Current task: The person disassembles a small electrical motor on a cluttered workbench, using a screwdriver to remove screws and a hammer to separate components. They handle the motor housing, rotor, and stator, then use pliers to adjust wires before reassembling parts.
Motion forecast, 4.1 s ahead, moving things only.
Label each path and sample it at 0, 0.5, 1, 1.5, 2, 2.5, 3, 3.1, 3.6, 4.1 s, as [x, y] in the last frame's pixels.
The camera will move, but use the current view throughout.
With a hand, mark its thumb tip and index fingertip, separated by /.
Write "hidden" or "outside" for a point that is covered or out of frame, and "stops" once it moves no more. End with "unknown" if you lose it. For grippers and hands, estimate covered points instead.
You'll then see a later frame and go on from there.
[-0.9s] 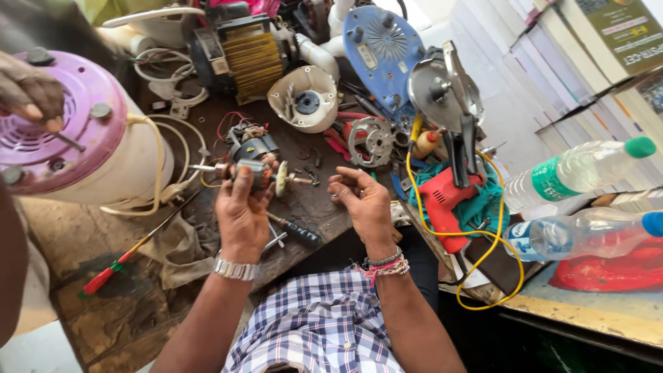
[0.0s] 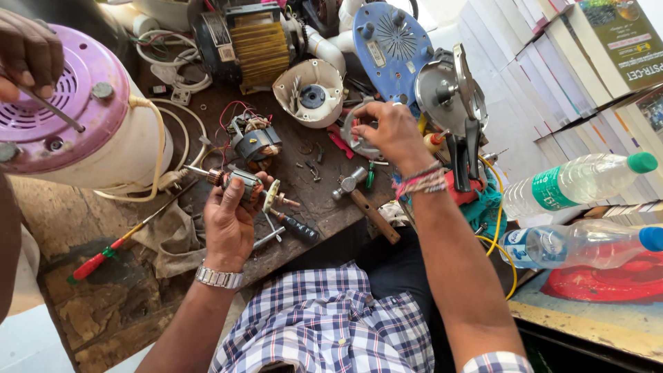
round silver motor end bracket: [363, 130] [360, 150] [362, 149] [359, 152] [360, 151] [357, 143] stops
right hand: [356, 132]/[357, 118] [363, 188]/[368, 173] [364, 148]/[364, 139] [363, 151]/[355, 147] [361, 151]/[357, 146] [369, 166]/[363, 163] [362, 137]/[359, 139] [358, 138]/[358, 143] [359, 141]/[362, 146] [358, 144]/[361, 147]

